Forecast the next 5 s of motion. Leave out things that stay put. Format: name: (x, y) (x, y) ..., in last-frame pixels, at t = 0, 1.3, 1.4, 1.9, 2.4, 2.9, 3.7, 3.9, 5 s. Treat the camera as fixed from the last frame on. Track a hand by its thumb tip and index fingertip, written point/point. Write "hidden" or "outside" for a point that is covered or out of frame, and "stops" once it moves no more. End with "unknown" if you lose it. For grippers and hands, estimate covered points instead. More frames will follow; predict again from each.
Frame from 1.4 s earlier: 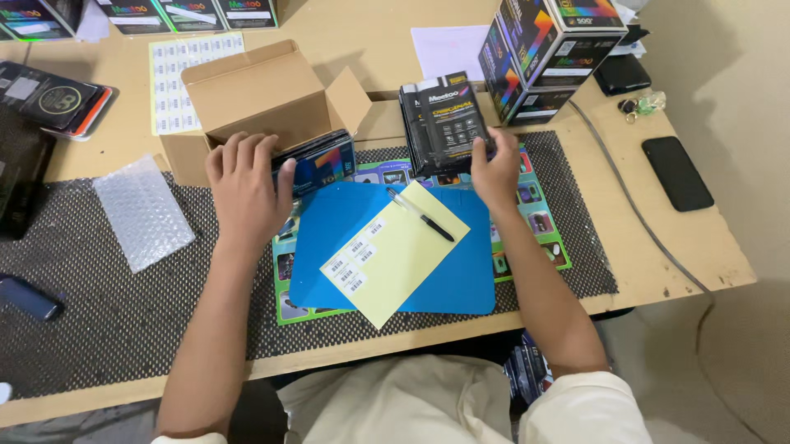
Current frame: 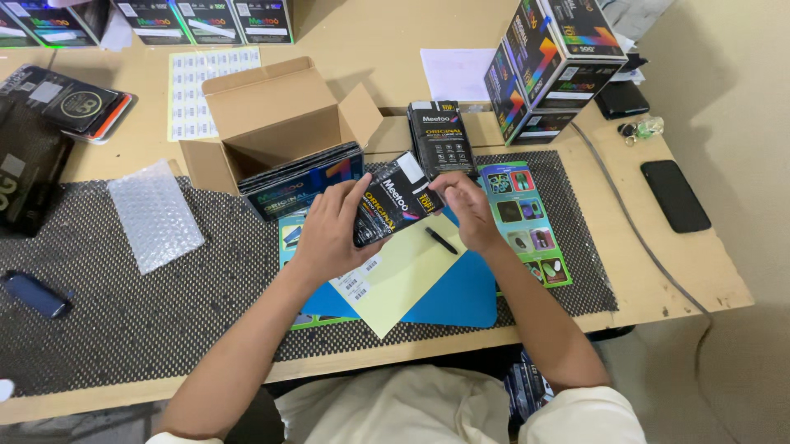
black Meetoo packaging sleeve: (385, 206) (357, 214) stops
phone LCD screen with flex cable: hidden (432, 224) (423, 230) (375, 181) (409, 163) (403, 165) (400, 167) (418, 156) (407, 160)
left hand: (385, 237)/(369, 173) (388, 240)/(396, 212) (395, 250)/(405, 234) (357, 207)/(366, 201) (398, 246)/(402, 233) (382, 234)/(406, 242) (399, 239)/(405, 230) (392, 234)/(404, 240) (393, 249)/(395, 232)
right hand: (451, 187)/(430, 186) (456, 177)/(451, 202) (445, 190)/(446, 216) (392, 235)/(395, 237) (408, 226)/(405, 225) (414, 219)/(411, 227) (406, 227)/(401, 229) (419, 216)/(413, 219) (411, 211)/(416, 230)

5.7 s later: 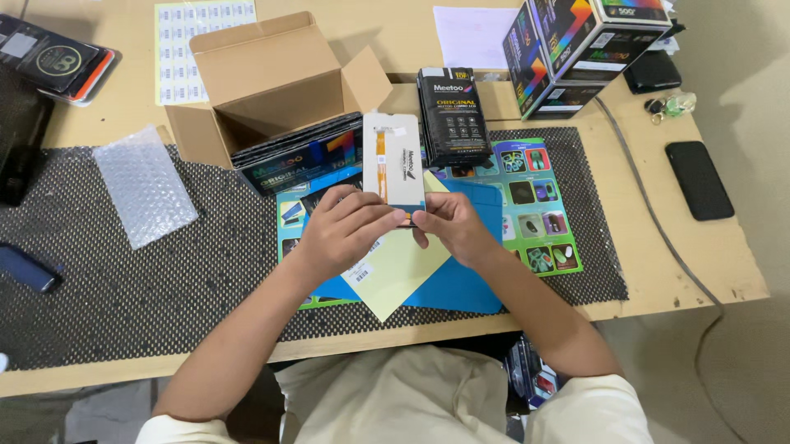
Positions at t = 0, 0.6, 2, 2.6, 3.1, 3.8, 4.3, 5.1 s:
phone LCD screen with flex cable: (394, 166) (407, 180) (407, 155) (355, 91) (367, 99) (399, 192) (403, 212) (414, 171)
clear printed protective film: hidden hidden (417, 155) (399, 176) (379, 193) (418, 177) (409, 180) (416, 174)
left hand: (395, 221)/(406, 213) (402, 218)/(405, 209) (378, 200)/(372, 165) (349, 169)/(328, 137) (347, 176)/(326, 134) (374, 211)/(382, 196) (361, 194)/(378, 192) (354, 168)/(374, 184)
right hand: (410, 212)/(402, 219) (418, 208)/(414, 224) (424, 181)/(428, 176) (472, 166)/(469, 167) (448, 195)/(452, 193) (472, 160)/(475, 167) (474, 161)/(469, 160) (485, 163)/(487, 167)

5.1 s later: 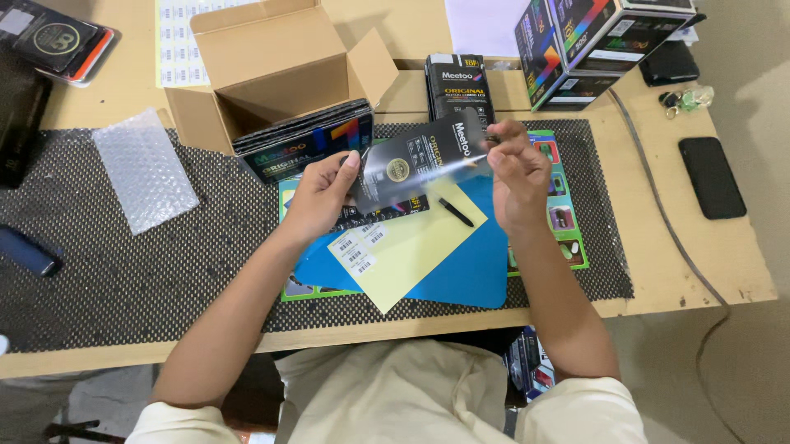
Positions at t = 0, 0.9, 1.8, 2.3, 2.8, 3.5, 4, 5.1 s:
phone LCD screen with flex cable: (417, 160) (404, 143) (417, 155) (438, 185) (391, 145) (376, 135) (374, 133) (427, 177)
clear printed protective film: (420, 163) (404, 143) (417, 155) hidden hidden hidden hidden hidden
small white barcode sticker: (377, 232) (377, 232) (377, 232) hidden hidden hidden (376, 229) (418, 183)
left hand: (356, 156)/(376, 173) (369, 168)/(384, 150) (355, 166)/(378, 165) (388, 195)/(405, 205) (380, 182)/(388, 149) (365, 171)/(372, 154) (366, 169)/(372, 155) (404, 211)/(405, 197)
right hand: (491, 153)/(492, 158) (389, 227)/(378, 193) (488, 155)/(501, 103) (471, 170)/(484, 162) (439, 169)/(429, 190) (381, 234)/(379, 225) (376, 241)/(382, 229) (422, 185)/(434, 187)

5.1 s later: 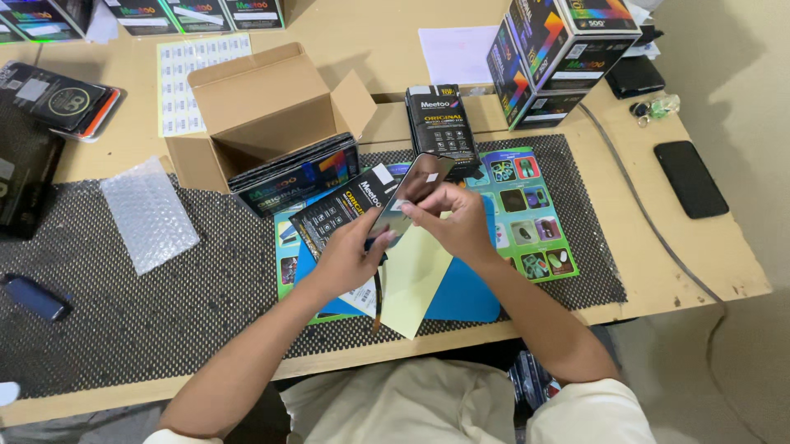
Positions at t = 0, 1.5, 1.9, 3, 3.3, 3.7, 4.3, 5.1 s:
phone LCD screen with flex cable: (410, 200) (336, 192) (328, 187) (380, 217) stops
black and clear pen: hidden (428, 212) (451, 200) (455, 225) (454, 225) (453, 224) (453, 225) (451, 230)
small white barcode sticker: (402, 206) (327, 197) (327, 188) (386, 224) stops
left hand: (391, 234)/(392, 220) (345, 193)/(338, 183) (310, 186)/(330, 179) (395, 242)/(367, 199) (395, 243)/(368, 202) (394, 240)/(366, 197) (394, 238)/(372, 196) (393, 236)/(377, 197)
right hand: (406, 207)/(418, 209) (430, 218)/(427, 209) (445, 206)/(449, 201) (397, 209)/(414, 223) stops

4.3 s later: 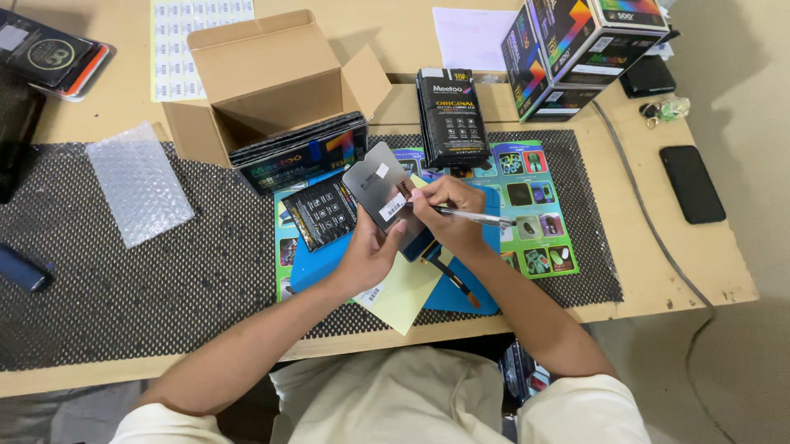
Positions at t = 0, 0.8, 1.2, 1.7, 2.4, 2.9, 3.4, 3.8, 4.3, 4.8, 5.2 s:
black Meetoo packaging sleeve: (328, 210) (328, 210) (328, 210) (328, 210) (365, 198) (378, 198) (368, 197) (367, 189) (383, 179) (307, 105) (317, 126)
phone LCD screen with flex cable: (388, 199) (387, 198) (382, 184) (410, 204) (462, 158) (479, 137) (489, 135) (426, 158) hidden hidden hidden
black and clear pen: (464, 215) (460, 219) (448, 168) (446, 184) (442, 206) stops
small white barcode sticker: (393, 207) (392, 205) (381, 189) (402, 206) (464, 153) (484, 132) (494, 131) hidden hidden hidden hidden
left hand: (402, 224)/(381, 178) (401, 222)/(387, 180) (386, 203)/(379, 168) (404, 218)/(410, 198) (385, 232)/(361, 167) (400, 228)/(379, 174) (393, 222)/(384, 171) (390, 215)/(377, 168) (357, 181)/(360, 156) (261, 134)/(279, 120) (300, 140)/(290, 113)
right hand: (410, 189)/(428, 209) (410, 190)/(428, 211) (435, 181)/(452, 192) (433, 186)/(441, 136) (503, 139)/(517, 117) (527, 140)/(548, 123) (539, 137)/(561, 116) (433, 176)/(436, 153) (440, 174)/(448, 146) (481, 138)/(499, 121) (479, 142)/(486, 131)

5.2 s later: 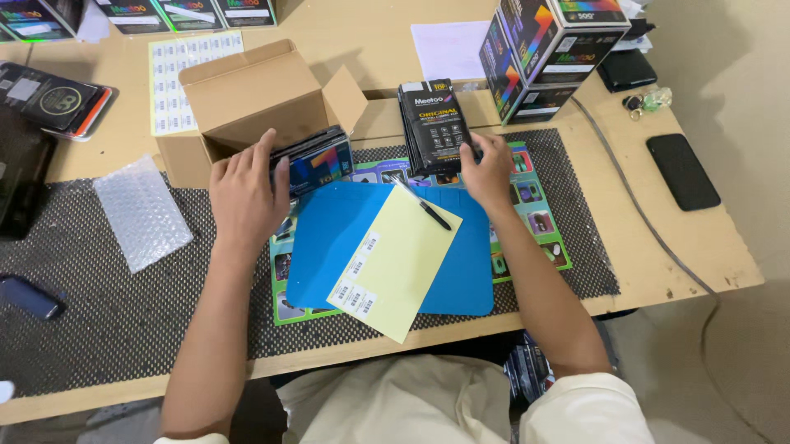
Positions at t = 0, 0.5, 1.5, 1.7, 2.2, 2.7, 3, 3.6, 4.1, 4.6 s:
black Meetoo packaging sleeve: (300, 144) (280, 150) stops
black Meetoo packaging sleeve: (437, 125) (428, 110) (363, 206) (354, 203) (314, 208) stops
phone LCD screen with flex cable: hidden hidden (412, 184) (448, 158) (420, 216) (369, 167) (401, 143) (395, 142) (386, 149) (395, 147)
left hand: (284, 159)/(274, 134) (364, 208)/(340, 157) (374, 236)/(360, 170) (378, 239)/(352, 182) (397, 242)/(401, 232) (359, 203)/(362, 177) (386, 230)/(389, 221) (374, 219)/(387, 237) (384, 226)/(380, 230) (383, 221)/(383, 223)
right hand: (463, 147)/(470, 136) (466, 163)/(477, 146) (405, 188)/(404, 200) (495, 138)/(485, 141) (439, 170)/(430, 190) (396, 223)/(389, 214) (411, 216)/(404, 201) (415, 210)/(404, 193) (405, 215)/(395, 194) (403, 213)/(395, 193)

